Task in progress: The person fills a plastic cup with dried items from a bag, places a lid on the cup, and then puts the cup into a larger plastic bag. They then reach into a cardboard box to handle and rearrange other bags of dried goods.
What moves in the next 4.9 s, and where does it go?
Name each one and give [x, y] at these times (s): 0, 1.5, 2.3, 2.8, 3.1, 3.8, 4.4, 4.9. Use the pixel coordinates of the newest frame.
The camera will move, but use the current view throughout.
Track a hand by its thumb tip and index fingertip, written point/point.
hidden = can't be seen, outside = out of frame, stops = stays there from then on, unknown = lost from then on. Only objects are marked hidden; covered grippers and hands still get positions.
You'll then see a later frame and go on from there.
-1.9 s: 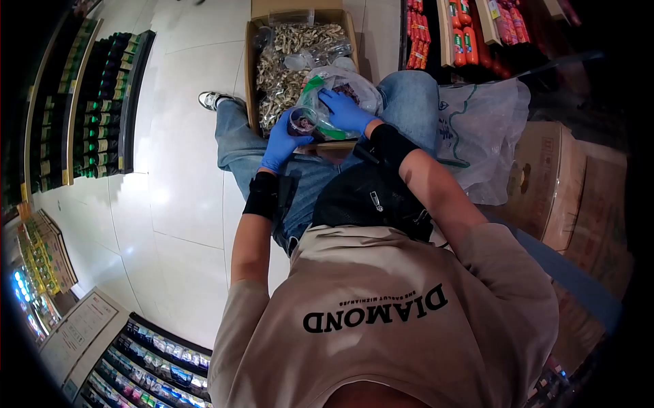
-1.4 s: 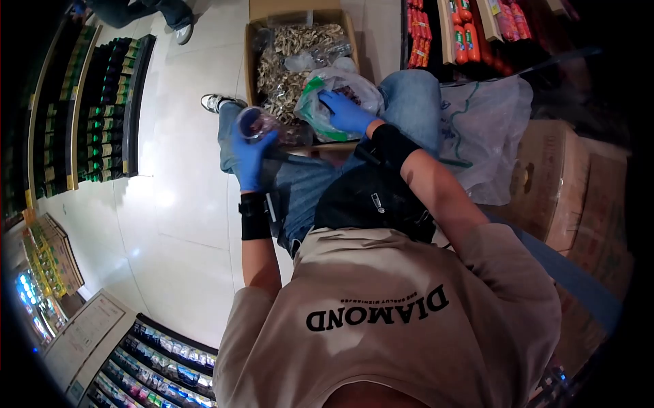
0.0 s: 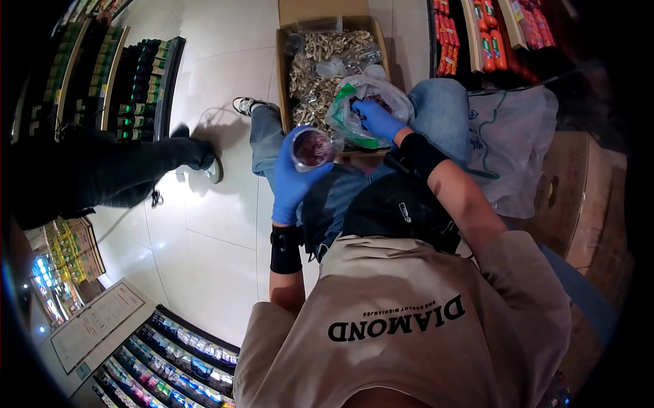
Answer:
clear plastic cup: [312, 149] [332, 132] [333, 133] [334, 134] [334, 133] [331, 135] [226, 174] [237, 192]
left hand: [327, 158]/[303, 127] [346, 142]/[328, 115] [344, 145]/[328, 116] [345, 147]/[331, 118] [345, 145]/[331, 118] [343, 145]/[328, 117] [244, 169]/[218, 163] [255, 189]/[227, 182]
right hand: [362, 116]/[353, 108] [346, 128]/[336, 118] [364, 122]/[359, 118] [364, 119]/[358, 114] [362, 115]/[363, 111] [337, 130]/[328, 122] [368, 99]/[360, 91] [353, 102]/[338, 89]

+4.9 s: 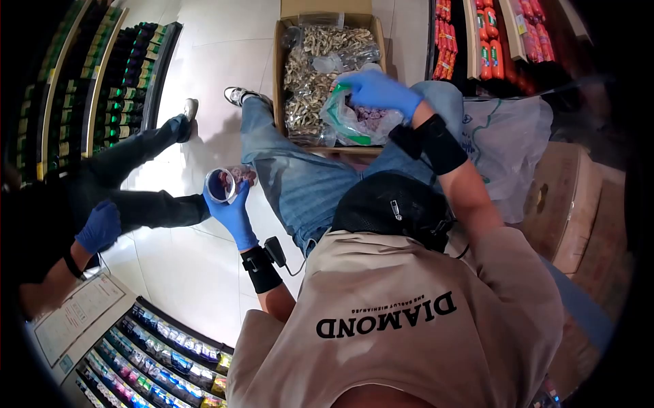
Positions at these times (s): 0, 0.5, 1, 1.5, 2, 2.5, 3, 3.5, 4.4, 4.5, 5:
clear plastic cup: [226, 183] [302, 125] [326, 131] stops
left hand: [244, 180]/[216, 172] [316, 139]/[299, 107] [338, 142]/[327, 111] [335, 145]/[327, 115] stops
right hand: [351, 98]/[337, 84] [341, 52]/[333, 31] [336, 123]/[315, 106] [372, 108]/[364, 98] [361, 110]/[360, 105] [341, 118]/[337, 114] [331, 125]/[323, 116] [368, 112]/[365, 100] stops

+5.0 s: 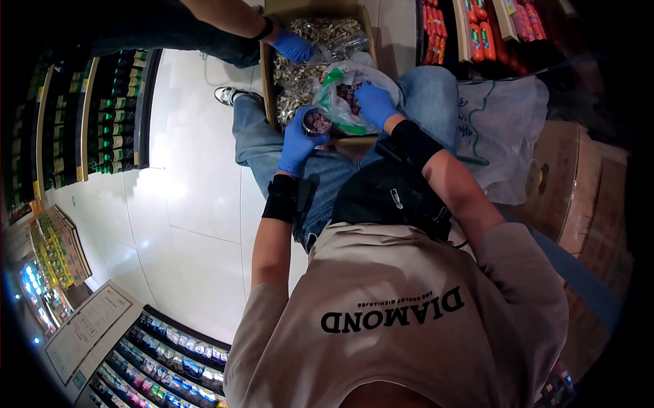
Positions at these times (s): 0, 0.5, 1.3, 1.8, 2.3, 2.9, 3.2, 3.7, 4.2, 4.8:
clear plastic cup: [317, 121] [317, 122] [317, 122] [314, 122] [237, 134] [250, 125] [276, 115] [301, 116] stops
right hand: [358, 97]/[356, 92] [358, 99]/[356, 95] [359, 101]/[356, 92] [359, 102]/[357, 95] [359, 101]/[358, 94] [360, 103]/[358, 94] [361, 105]/[356, 94] [361, 98]/[360, 95] [362, 99]/[360, 97] [338, 94]/[335, 95]

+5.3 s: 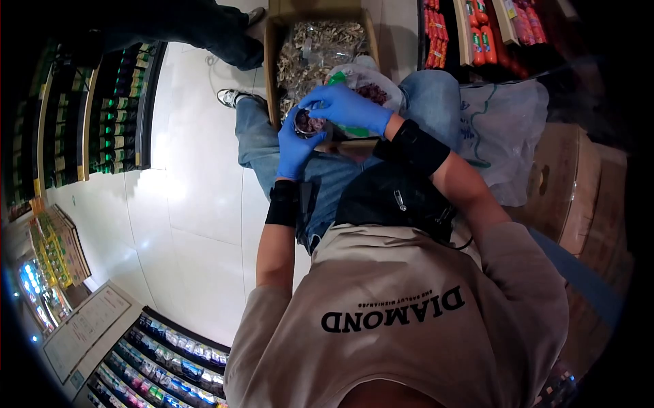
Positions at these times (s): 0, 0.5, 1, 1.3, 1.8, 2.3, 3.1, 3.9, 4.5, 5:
right hand: [312, 111]/[300, 102] [349, 97]/[346, 94] [354, 115]/[350, 109] [354, 114]/[348, 109] [353, 110]/[346, 107] [352, 112]/[339, 104] [353, 119]/[347, 113] [354, 116]/[349, 112] [352, 107]/[352, 102] [328, 125]/[319, 110]

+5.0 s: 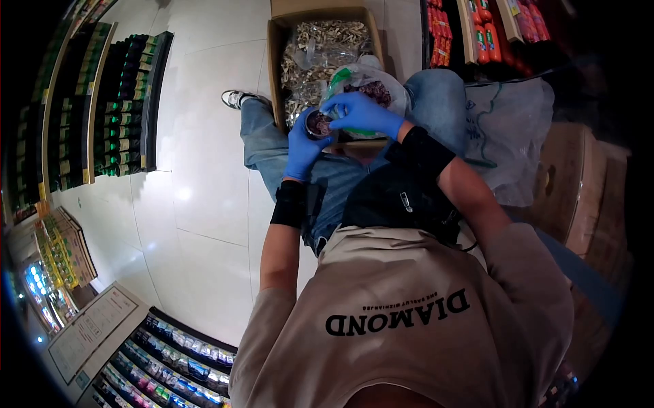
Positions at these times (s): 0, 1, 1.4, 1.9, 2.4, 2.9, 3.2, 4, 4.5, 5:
clear plastic cup: [319, 124] [321, 124] [320, 123] [321, 124] [294, 118] [293, 116] [309, 116] [330, 123] stops
left hand: [331, 136]/[317, 109] [330, 136]/[316, 108] [330, 136]/[317, 108] [331, 137]/[319, 109] [316, 115]/[286, 101] [312, 115]/[283, 102] [326, 119]/[296, 98] [342, 135]/[325, 103] unknown
right hand: [333, 126]/[324, 112] [369, 96]/[370, 93] [372, 91]/[371, 89] [338, 119]/[330, 108] [370, 92]/[367, 87] [369, 95]/[369, 90] [370, 94]/[371, 92] [344, 100]/[341, 96] [352, 96]/[347, 91] [365, 103]/[362, 94]

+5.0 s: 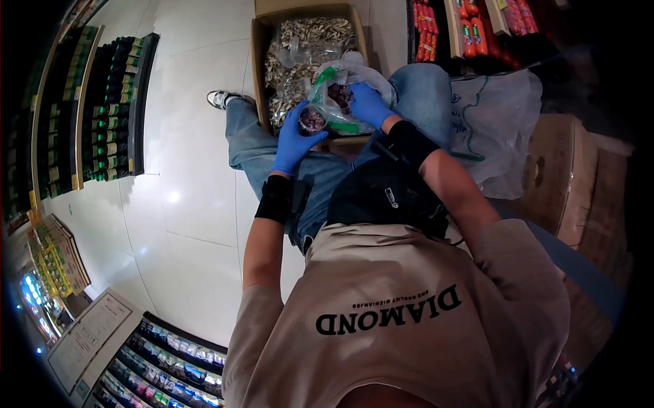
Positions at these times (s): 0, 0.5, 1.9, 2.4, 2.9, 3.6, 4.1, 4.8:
right hand: [349, 99]/[345, 90] [349, 92]/[350, 85] [355, 98]/[349, 95] [351, 107]/[348, 105] [321, 116]/[313, 108] [348, 98]/[346, 86] [352, 91]/[351, 89] [350, 100]/[348, 95]

